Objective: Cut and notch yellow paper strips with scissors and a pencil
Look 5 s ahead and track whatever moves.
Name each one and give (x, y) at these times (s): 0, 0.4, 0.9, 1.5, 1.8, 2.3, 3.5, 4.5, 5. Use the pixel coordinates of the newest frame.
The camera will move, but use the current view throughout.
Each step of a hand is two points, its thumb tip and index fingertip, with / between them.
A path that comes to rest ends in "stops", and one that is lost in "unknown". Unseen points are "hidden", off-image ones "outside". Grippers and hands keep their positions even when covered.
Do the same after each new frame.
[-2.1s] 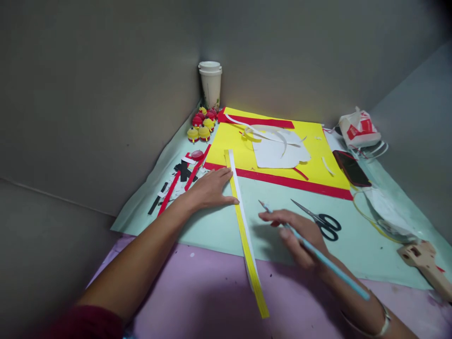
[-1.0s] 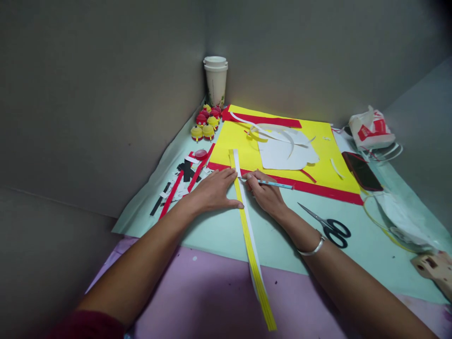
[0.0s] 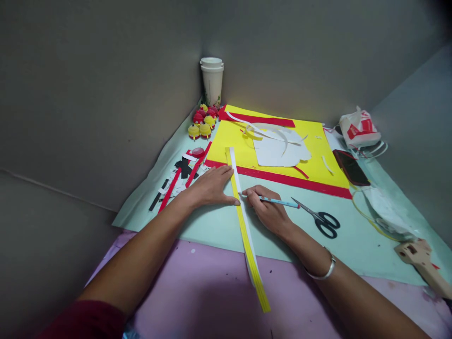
light blue pencil: (270, 200) (274, 208) (280, 288) (275, 302) (279, 211) (238, 151) (233, 138) (252, 155) (278, 276)
long yellow paper strip: (243, 225) (243, 225) (243, 225) (243, 225) (241, 223) (241, 225) (238, 203) (237, 196) (238, 198)
long white paper strip: (243, 208) (243, 208) (243, 207) (244, 209) (243, 209) (241, 201) (238, 187) (237, 181) (239, 187)
right hand: (251, 192)/(243, 197) (253, 199)/(246, 206) (259, 270)/(252, 263) (257, 283)/(247, 277) (260, 200)/(254, 195) (228, 151)/(229, 147) (224, 139)/(226, 135) (234, 149)/(239, 146) (255, 264)/(254, 256)

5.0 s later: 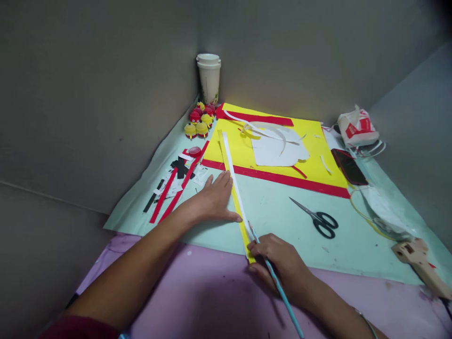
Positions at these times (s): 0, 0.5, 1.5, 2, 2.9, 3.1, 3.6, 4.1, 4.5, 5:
light blue pencil: (275, 279) (267, 284) (264, 200) (265, 203) (289, 261) (295, 278) (307, 309) (336, 310) (285, 285) (326, 277)
long yellow paper strip: (235, 199) (235, 200) (235, 198) (235, 198) (234, 196) (234, 196) (234, 196) (233, 194) (232, 191) (256, 201)
left hand: (240, 220)/(235, 181) (242, 223)/(235, 180) (243, 224)/(234, 179) (244, 226)/(234, 179) (243, 226)/(236, 178) (244, 224)/(236, 178) (244, 224)/(237, 177) (243, 224)/(237, 178) (243, 211)/(237, 181) (241, 197)/(240, 181)
right hand: (252, 266)/(251, 258) (251, 272)/(249, 270) (246, 190)/(244, 194) (248, 195)/(244, 198) (263, 241)/(257, 245) (265, 253)/(258, 257) (273, 273)/(265, 276) (299, 277)/(286, 271) (259, 272)/(260, 265) (295, 252)/(302, 255)

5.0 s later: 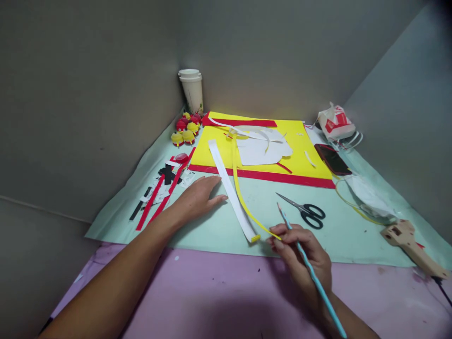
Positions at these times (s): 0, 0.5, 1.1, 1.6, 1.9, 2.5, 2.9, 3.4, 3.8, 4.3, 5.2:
light blue pencil: (309, 266) (316, 236) (304, 238) (298, 241) (294, 243) (273, 250) (274, 247) (279, 248) (280, 251) (273, 256) (284, 259)
long yellow paper strip: (240, 199) (259, 178) (253, 177) (251, 175) (250, 173) stops
left hand: (227, 197)/(226, 182) (215, 187)/(217, 179) (209, 183)/(212, 179) (213, 188)/(217, 185) (215, 190)/(220, 187) (215, 190)/(220, 188) (215, 190)/(220, 188) (215, 190)/(221, 187) (216, 192)/(221, 187) (228, 199)/(224, 189) (239, 214)/(225, 183)
right hand: (280, 244)/(284, 246) (298, 217)/(297, 216) (291, 222)/(287, 213) (283, 224)/(279, 217) (275, 234)/(273, 221) (266, 243)/(256, 243) (267, 242)/(258, 242) (269, 239)/(262, 240) (268, 239)/(261, 239) (261, 244)/(254, 242) (266, 245)/(253, 238)

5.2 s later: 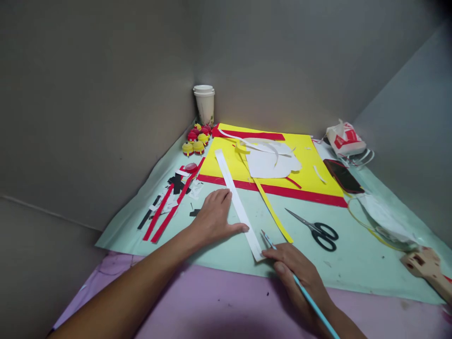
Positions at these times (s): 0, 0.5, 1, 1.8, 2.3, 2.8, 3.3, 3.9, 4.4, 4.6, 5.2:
light blue pencil: (298, 283) (278, 211) (266, 205) (275, 207) (279, 257) (299, 249) (286, 236) (271, 224) (264, 215) (261, 211) (301, 250)
long yellow paper strip: (261, 190) (261, 190) (261, 190) (261, 190) (261, 190) (261, 190) (257, 190) (251, 193) (251, 193) (251, 193) (258, 230)
right hand: (277, 266)/(264, 256) (256, 202)/(252, 200) (246, 197)/(243, 198) (256, 198)/(253, 194) (262, 255)/(255, 234) (282, 236)/(276, 223) (279, 227)/(273, 217) (262, 217)/(260, 209) (258, 207)/(257, 201) (259, 203)/(255, 198) (263, 238)/(269, 235)

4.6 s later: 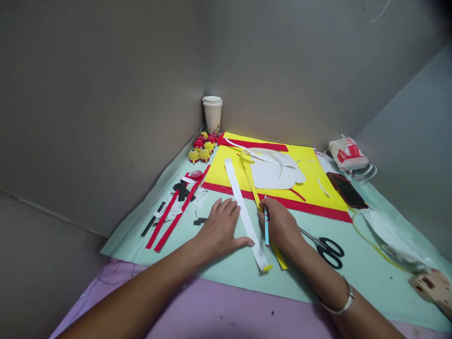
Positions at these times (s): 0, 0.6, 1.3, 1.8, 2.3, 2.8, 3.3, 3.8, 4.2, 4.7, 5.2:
light blue pencil: (266, 222) (310, 267) (292, 281) (291, 240) (279, 285) (278, 302) (273, 257) (271, 261) (270, 263) (270, 268) (269, 268)
long yellow paper strip: (258, 203) (268, 241) (271, 253) (272, 250) (274, 258) (271, 260) (270, 270) (269, 270) (271, 273) stops
long white paper strip: (243, 209) (243, 210) (251, 205) (253, 208) (257, 213) (258, 214) (253, 212) (257, 215) stops
left hand: (255, 245)/(243, 209) (254, 244)/(243, 209) (256, 246)/(258, 223) (266, 256)/(262, 223) (265, 261)/(260, 222) (264, 272)/(259, 221) (260, 271)/(257, 221) (253, 270)/(257, 220) (252, 221)/(256, 208) stops
right hand: (264, 214)/(260, 208) (271, 251)/(276, 249) (270, 259)/(272, 258) (265, 229)/(268, 228) (268, 262)/(267, 259) (265, 288)/(260, 275) (264, 247)/(260, 237) (264, 254)/(257, 239) (265, 256)/(256, 242) (264, 256)/(255, 248) (263, 256)/(254, 248)

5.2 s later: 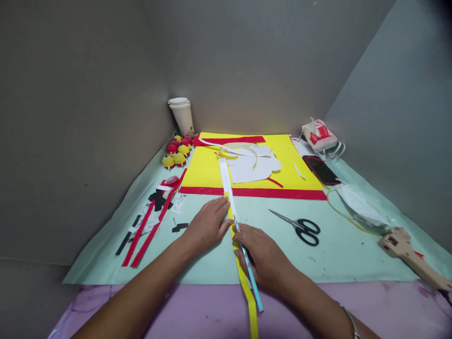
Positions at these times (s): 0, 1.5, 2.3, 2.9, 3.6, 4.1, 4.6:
light blue pencil: (248, 263) (256, 306) (259, 306) (259, 297) (259, 297) (260, 297) (261, 301)
left hand: (230, 221)/(232, 204) (234, 225)/(233, 203) (235, 226)/(233, 203) (236, 226)/(234, 203) stops
right hand: (243, 252)/(232, 246) (247, 299)/(238, 290) (251, 294)/(240, 289) (248, 290)/(242, 273) (249, 291)/(243, 273) (250, 291)/(243, 274) (249, 293)/(243, 278)

